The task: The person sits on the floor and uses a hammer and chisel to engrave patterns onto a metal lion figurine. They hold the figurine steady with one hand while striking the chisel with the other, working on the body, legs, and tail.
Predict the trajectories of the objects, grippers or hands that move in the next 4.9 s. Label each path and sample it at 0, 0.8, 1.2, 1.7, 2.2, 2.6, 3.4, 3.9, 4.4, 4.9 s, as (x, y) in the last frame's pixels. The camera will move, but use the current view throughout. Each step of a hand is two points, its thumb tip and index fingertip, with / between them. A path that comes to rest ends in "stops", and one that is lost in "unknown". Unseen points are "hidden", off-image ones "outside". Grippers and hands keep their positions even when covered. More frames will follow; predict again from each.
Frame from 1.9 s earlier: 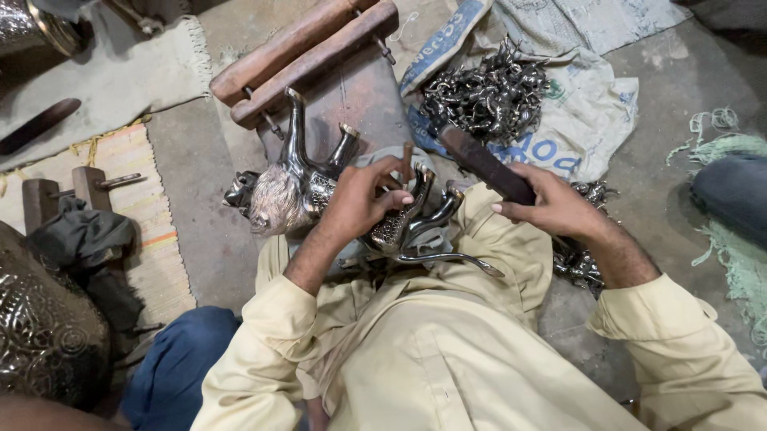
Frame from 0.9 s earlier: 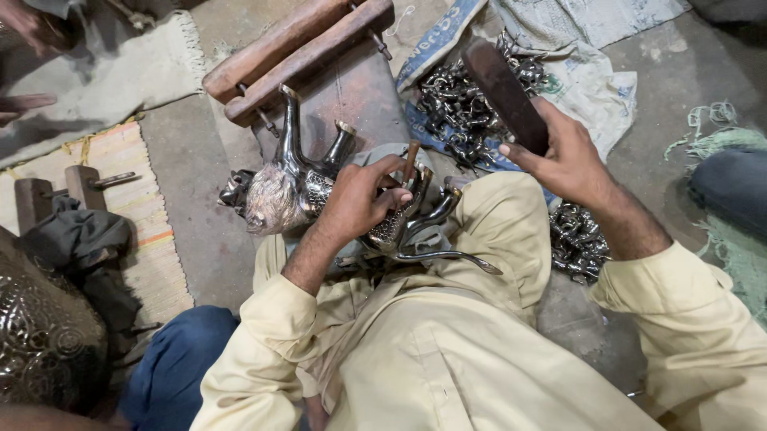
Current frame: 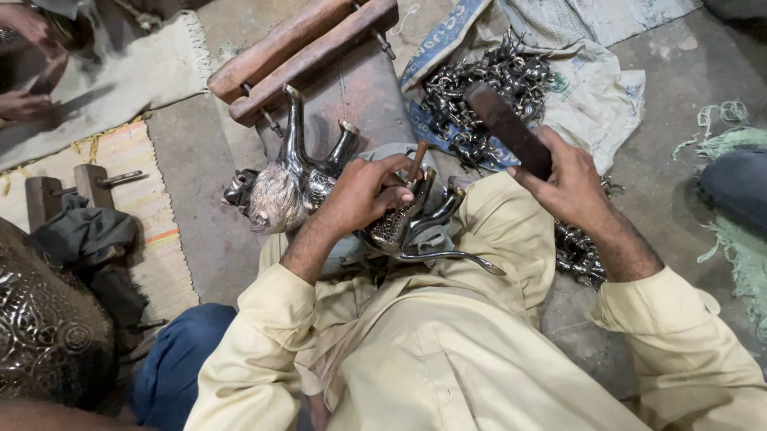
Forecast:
metal lion figurine: (319, 189) (319, 189) (319, 189) (319, 189) (319, 189) (319, 189) (320, 155) (311, 155) stops
dark wooden hammer bar: (523, 144) (486, 127) (514, 138) (517, 126) (514, 201) (498, 247) (422, 262) (458, 200) (328, 116) (328, 100)
small chisel: (416, 165) (386, 163) (415, 178) (412, 176) (304, 219) (280, 242) (283, 167) (295, 186) (307, 191) (310, 190)
left hand: (413, 196)/(413, 170) (399, 187)/(394, 170) (411, 204)/(412, 173) (407, 202)/(409, 176) (327, 233)/(319, 215) (303, 249)/(291, 236) (306, 177)/(293, 165) (321, 193)/(308, 181) (327, 193)/(311, 193) (328, 194)/(314, 192)
right hand: (513, 173)/(529, 143) (495, 146)/(476, 110) (528, 158)/(512, 123) (517, 164)/(526, 125) (497, 222)/(502, 210) (480, 272)/(482, 256) (421, 289)/(428, 256) (453, 228)/(446, 197) (347, 122)/(300, 98) (363, 113)/(314, 88)

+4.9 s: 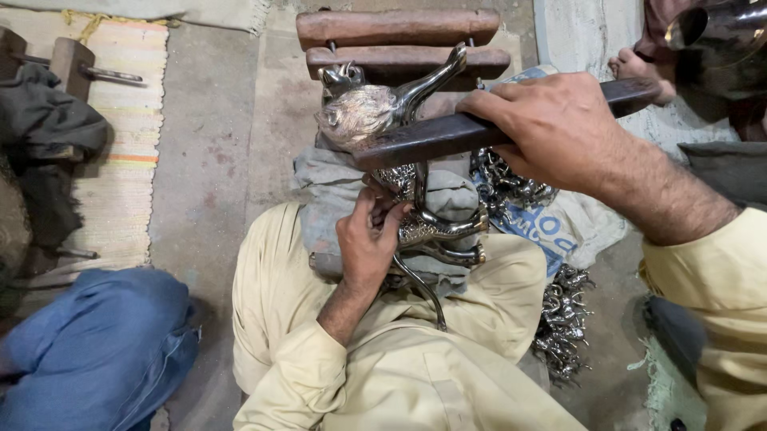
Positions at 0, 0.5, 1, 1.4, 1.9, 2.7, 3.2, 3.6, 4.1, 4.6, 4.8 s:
dark wooden hammer bar: (497, 126) (534, 123) (565, 155) (596, 171) (538, 234) (456, 322) stops
small chisel: (383, 190) (406, 179) (429, 188) (378, 175) (459, 306) (470, 203) (464, 202) (463, 203) (468, 195) stops
left hand: (401, 202)/(387, 194) (418, 204)/(404, 183) (430, 211)/(425, 181) (400, 195)/(392, 172) (463, 303)/(475, 252) (418, 293)/(420, 274) (419, 288)/(419, 273) stops
right hand: (499, 148)/(470, 103) (542, 145)/(509, 110) (562, 175)/(542, 123) (563, 196)/(579, 171) (475, 298)/(471, 287) (437, 208)/(441, 198) (428, 212)/(430, 203) (427, 213)/(427, 206) (428, 205)/(430, 203) (428, 213)/(430, 208) (435, 212)/(434, 208)

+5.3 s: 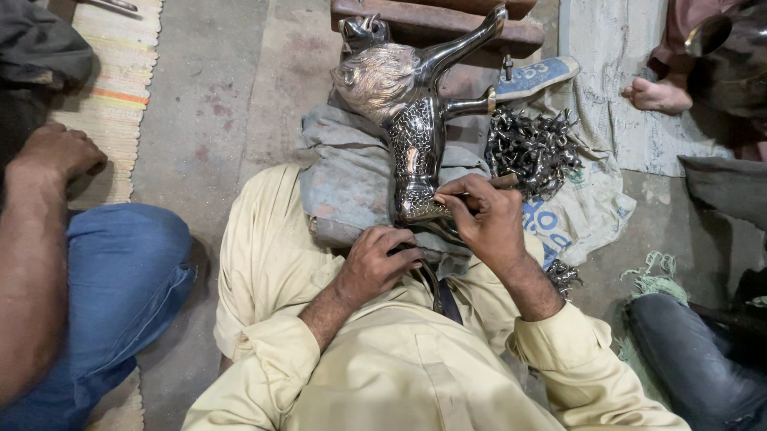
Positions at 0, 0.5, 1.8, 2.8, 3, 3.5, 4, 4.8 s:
metal lion figurine: (415, 126) (415, 126) (415, 126) (402, 167) (410, 168) (477, 151) (512, 176) (603, 202)
dark wooden hammer bar: (449, 303) (449, 303) (449, 303) (449, 303) (449, 303) (449, 303) (449, 303) (411, 281)
small chisel: (483, 188) (482, 186) (348, 211) (382, 257) (391, 256) (378, 237) (368, 225) (319, 174)
left hand: (416, 268)/(418, 254) (416, 268)/(418, 253) (364, 215)/(365, 208) (413, 271)/(393, 252) (420, 272)/(401, 248) (393, 241)/(385, 218) (377, 240)/(377, 210) (353, 199)/(326, 156)
right hand: (444, 196)/(446, 192) (446, 199)/(446, 194) (443, 202)/(461, 168) (410, 220)/(431, 183) (405, 220)/(436, 184) (434, 203)/(411, 173) (404, 211)/(409, 163) (400, 289)/(422, 274)

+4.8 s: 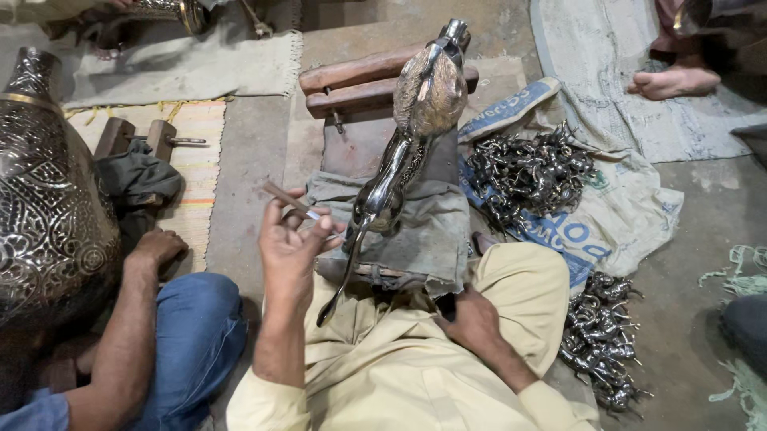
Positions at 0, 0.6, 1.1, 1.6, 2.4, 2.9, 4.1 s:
dark wooden hammer bar: (448, 308) (540, 287) (504, 174) (520, 144) (523, 150) (533, 156) (524, 125)
small chisel: (296, 205) (353, 188) (367, 199) (368, 201) (369, 208) (391, 182) (383, 174)
left hand: (324, 218)/(301, 192) (373, 195)/(358, 184) (380, 201)/(365, 188) (382, 201)/(367, 192) (386, 201)/(376, 192) (390, 199)/(395, 174) (387, 191)/(376, 175)
right hand: (440, 318)/(461, 300) (542, 287)/(530, 281) (490, 186)/(497, 150) (508, 142)/(496, 115) (511, 151)/(495, 123) (534, 170)/(526, 135) (530, 139)/(513, 113)

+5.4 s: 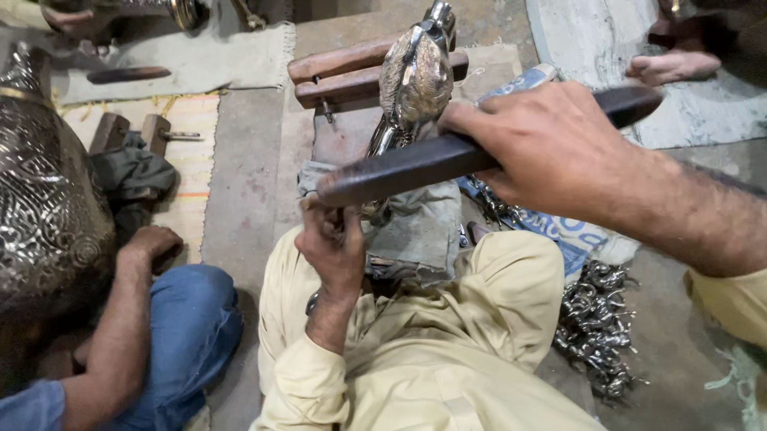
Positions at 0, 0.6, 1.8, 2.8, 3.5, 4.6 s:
dark wooden hammer bar: (491, 146) (501, 118) (537, 132) (494, 230) (503, 151) (578, 158)
small chisel: (330, 213) (357, 225) (404, 169) (407, 166) (372, 203) (424, 172)
left hand: (354, 198)/(335, 187) (368, 203)/(357, 191) (395, 193)/(396, 165) (398, 181)/(406, 161) (384, 200)/(374, 185) (412, 199)/(412, 174)
right hand: (485, 162)/(464, 128) (440, 138)/(426, 117) (521, 160)/(531, 123) (491, 251)/(500, 218) (491, 148)/(487, 126) (534, 183)/(555, 163)

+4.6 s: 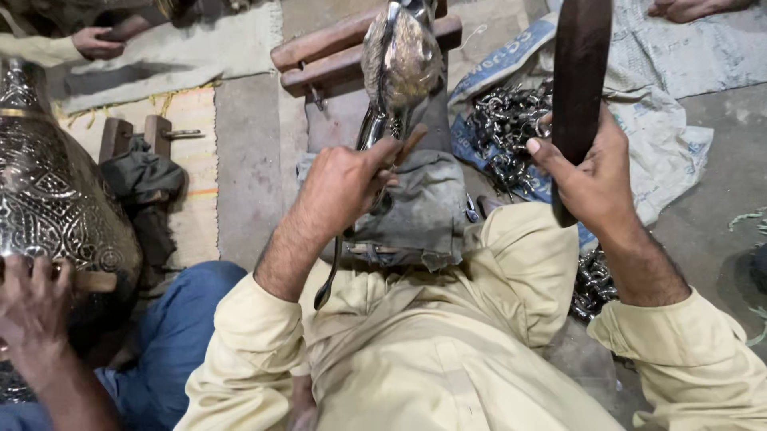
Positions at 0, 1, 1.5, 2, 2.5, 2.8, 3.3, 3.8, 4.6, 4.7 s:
metal lion figurine: (386, 117) (386, 117) (386, 117) (386, 117) (367, 121) (367, 117) (360, 123) (352, 218) (382, 273) (389, 266)
dark wooden hammer bar: (576, 108) (514, 173) (542, 123) (476, 126) (457, 101) (465, 117) (446, 62) (452, 124) (498, 242) (514, 247)
small chisel: (406, 148) (409, 150) (359, 171) (268, 210) (276, 197) (277, 192) (274, 192) (282, 254) (302, 269) (304, 258)
left hand: (396, 180)/(393, 152) (395, 180)/(394, 148) (370, 183)/(355, 168) (296, 215)/(291, 206) (288, 203)/(295, 209) (287, 200)/(294, 203) (284, 196)/(291, 196) (287, 269)/(300, 275) (307, 274)/(313, 275) (309, 263)/(315, 264)
right hand: (529, 144)/(551, 116) (491, 192)/(506, 170) (505, 122)/(536, 99) (453, 159)/(462, 139) (429, 108)/(441, 103) (439, 124)/(448, 128) (404, 80)/(421, 72) (410, 168)/(441, 155) (468, 266)/(474, 251) (478, 264)/(493, 260)

